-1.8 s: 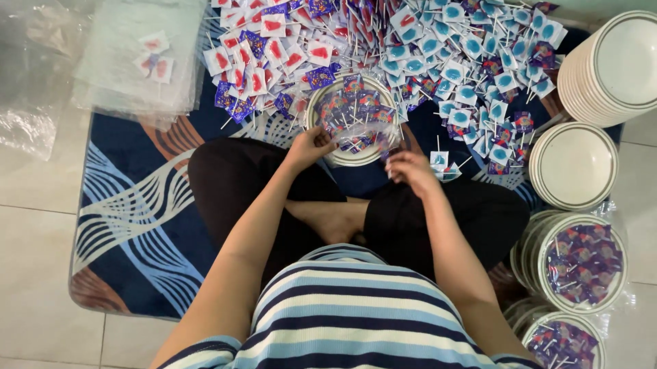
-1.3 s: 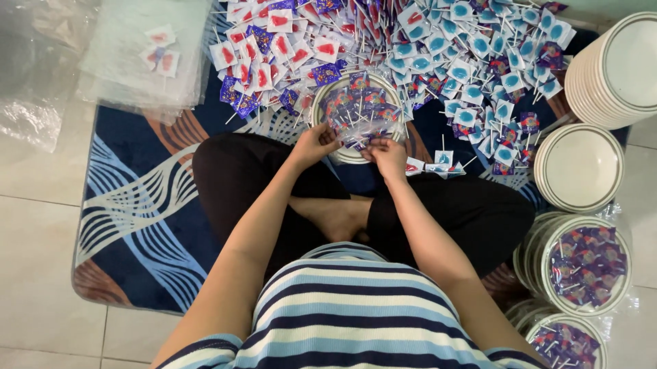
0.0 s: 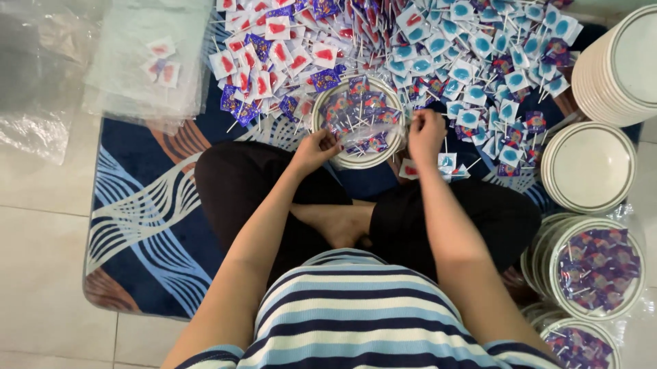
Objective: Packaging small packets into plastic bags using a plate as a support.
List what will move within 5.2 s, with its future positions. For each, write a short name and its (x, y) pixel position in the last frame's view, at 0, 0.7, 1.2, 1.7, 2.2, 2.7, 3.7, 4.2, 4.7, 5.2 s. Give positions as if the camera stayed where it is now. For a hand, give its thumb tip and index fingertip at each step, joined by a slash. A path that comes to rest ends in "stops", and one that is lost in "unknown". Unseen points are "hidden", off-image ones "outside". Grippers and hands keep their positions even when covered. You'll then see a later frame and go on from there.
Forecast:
purple and blue wrapped lollipop: hidden (440, 123) (435, 134) (421, 119) (374, 143) hidden hidden hidden hidden hidden
purple-wrapped lollipop: hidden hidden hidden hidden hidden hidden (408, 137) (377, 146) hidden hidden
left hand: (342, 150)/(336, 145) (344, 147)/(336, 144) (342, 147)/(334, 143) (341, 152)/(336, 142) (344, 155)/(343, 147) (343, 157)/(340, 148) (340, 155)/(337, 147) (339, 167)/(336, 154) (332, 167)/(328, 158) (328, 151)/(323, 146)
right hand: (415, 117)/(417, 116) (445, 128)/(453, 127) (448, 147)/(452, 141) (424, 142)/(425, 139) (370, 148)/(374, 144) (407, 153)/(410, 147) (424, 134)/(428, 135) (374, 152)/(382, 144) (402, 145)/(401, 130) (405, 151)/(409, 149)

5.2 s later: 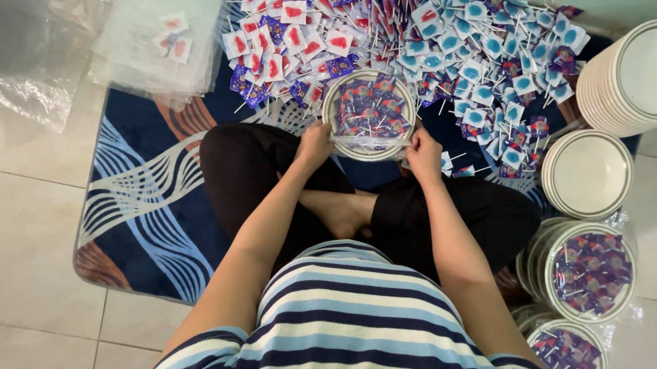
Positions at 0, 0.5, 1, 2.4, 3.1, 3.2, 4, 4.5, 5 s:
cream plate filled with purple lollipops: (369, 115) (369, 115) (369, 115) (371, 111) (354, 71) (350, 69) (337, 56) (340, 54) (335, 48)
clear plastic bag: (370, 121) (369, 122) (369, 119) (374, 123) (364, 92) (361, 92) (353, 80) (356, 76) (356, 64)
left hand: (333, 142)/(329, 136) (339, 146)/(336, 134) (331, 140)/(330, 133) (336, 108)/(336, 112) (308, 81)/(311, 83) (303, 80)/(305, 83) (292, 76)/(293, 80) (294, 73)/(297, 74) (298, 76)/(299, 76)
right hand: (410, 146)/(415, 144) (400, 153)/(403, 144) (410, 144)/(414, 142) (415, 144)/(416, 134) (435, 133)/(435, 129) (426, 134)/(430, 128) (441, 127)/(444, 119) (452, 124)/(463, 135) (345, 120)/(356, 118)

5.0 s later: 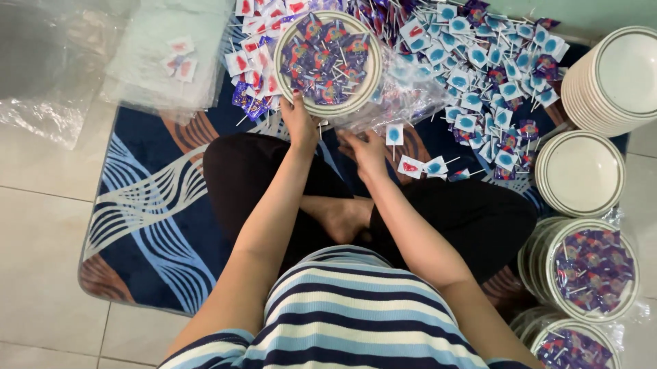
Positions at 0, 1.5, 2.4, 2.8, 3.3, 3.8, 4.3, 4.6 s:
cream plate filled with purple lollipops: (327, 64) (318, 52) (323, 61) (348, 83) (368, 99) (409, 78) (417, 95) (517, 131)
clear plastic bag: (348, 78) (344, 82) (338, 97) (346, 96) (364, 104) (399, 81) (418, 95) (521, 131)
left hand: (294, 90)/(295, 91) (275, 74)/(276, 74) (277, 73)/(273, 71) (298, 74)/(287, 73) (324, 80)/(319, 76) (346, 124)/(341, 121) (373, 73)/(377, 59) (470, 94)/(479, 79)
right hand: (339, 128)/(350, 127) (392, 155)/(394, 144) (408, 150)/(407, 141) (399, 112)/(395, 105) (423, 85)/(414, 93) (461, 91)/(449, 91) (473, 99)/(465, 98) (568, 163)/(561, 151)

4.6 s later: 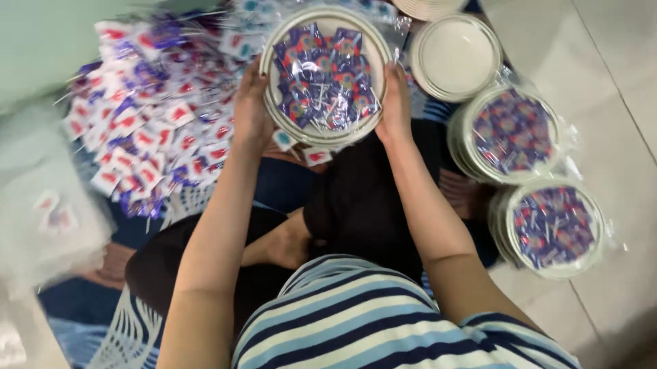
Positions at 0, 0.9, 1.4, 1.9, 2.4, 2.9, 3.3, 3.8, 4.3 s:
cream plate filled with purple lollipops: (325, 77) (527, 135) (497, 112) (490, 119) stops
clear plastic bag: (327, 75) (530, 135) (500, 112) (491, 116) stops
empty cream plate with striped rim: (458, 55) (458, 55) (458, 55) (458, 55) (414, 48) (413, 53) (378, 57) (228, 140) (237, 152)
left hand: (264, 77)/(262, 57) (478, 116)/(493, 86) (449, 99)/(458, 69) (412, 69)/(406, 50) (391, 59)/(374, 48) (391, 68)/(381, 63) (347, 67)/(338, 60) (185, 151)/(177, 148) (202, 167)/(197, 160)
right hand: (388, 66)/(380, 58) (574, 169)/(582, 160) (537, 138)/(557, 128) (518, 30)/(523, 12) (445, 47)/(455, 42) (434, 36)/(445, 25) (412, 34)/(412, 29) (261, 121)/(259, 117) (268, 123)/(273, 119)

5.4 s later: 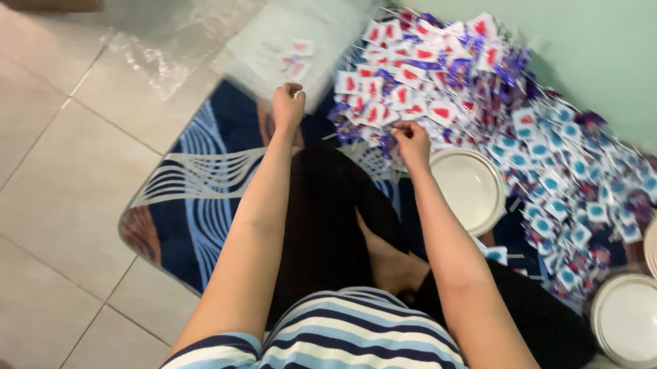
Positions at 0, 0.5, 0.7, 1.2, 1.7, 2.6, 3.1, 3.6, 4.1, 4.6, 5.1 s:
empty cream plate with striped rim: (462, 192) (462, 192) (462, 192) (462, 192) (462, 192) (450, 190) (465, 198) (457, 205) (454, 207) (445, 211) (441, 209)
clear plastic bag: (298, 46) (298, 46) (303, 40) (325, 56) (384, 105) (442, 116) (420, 112) (418, 111) (407, 108) (413, 114) (412, 117)
left hand: (302, 93)/(300, 88) (283, 114)/(289, 100) (290, 114)/(296, 100) (286, 106)/(280, 85) (302, 101)/(296, 94) (405, 177)/(408, 171) (405, 153)/(398, 157) (415, 164)/(409, 166) (407, 157)/(399, 165) (409, 155)/(401, 161) (414, 163)/(396, 179)
right hand: (393, 131)/(395, 126) (309, 108)/(312, 90) (318, 102)/(324, 103) (348, 115)/(346, 104) (433, 166)/(432, 147) (491, 190)/(498, 181) (500, 219)/(506, 220) (503, 217)/(506, 217) (498, 226)/(501, 226) (491, 224)/(491, 224) (483, 224)/(482, 224)

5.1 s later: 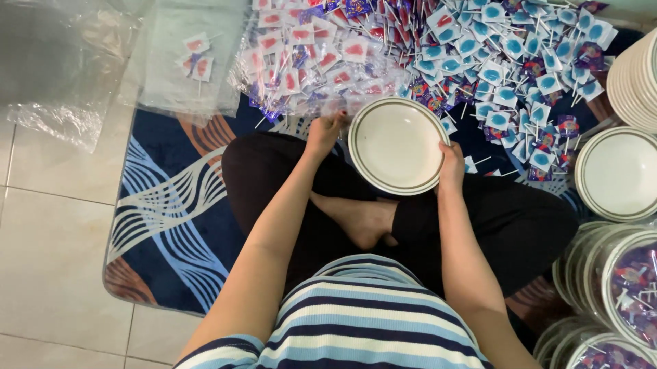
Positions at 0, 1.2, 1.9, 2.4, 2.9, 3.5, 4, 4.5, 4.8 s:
empty cream plate with striped rim: (398, 146) (415, 112) (410, 152) (399, 152) (376, 141) (389, 106) (411, 81) (420, 88) (439, 75)
clear plastic bag: (318, 67) (337, 69) (371, 78) (370, 74) (357, 58) (379, 46) (401, 50) (423, 65) (439, 63)
left hand: (345, 112)/(339, 135) (391, 127)/(377, 110) (377, 138)/(382, 125) (368, 140)/(372, 125) (345, 129)/(346, 114) (358, 102)/(355, 101) (381, 131)/(378, 119) (382, 136)/(384, 123) (393, 142)/(396, 130)
right hand: (440, 144)/(441, 144) (432, 146)/(460, 138) (464, 117)/(455, 111) (443, 109)/(446, 108) (427, 133)/(427, 132) (446, 108)/(444, 110) (448, 98)/(449, 99) (426, 136)/(444, 116) (439, 121)/(469, 109)

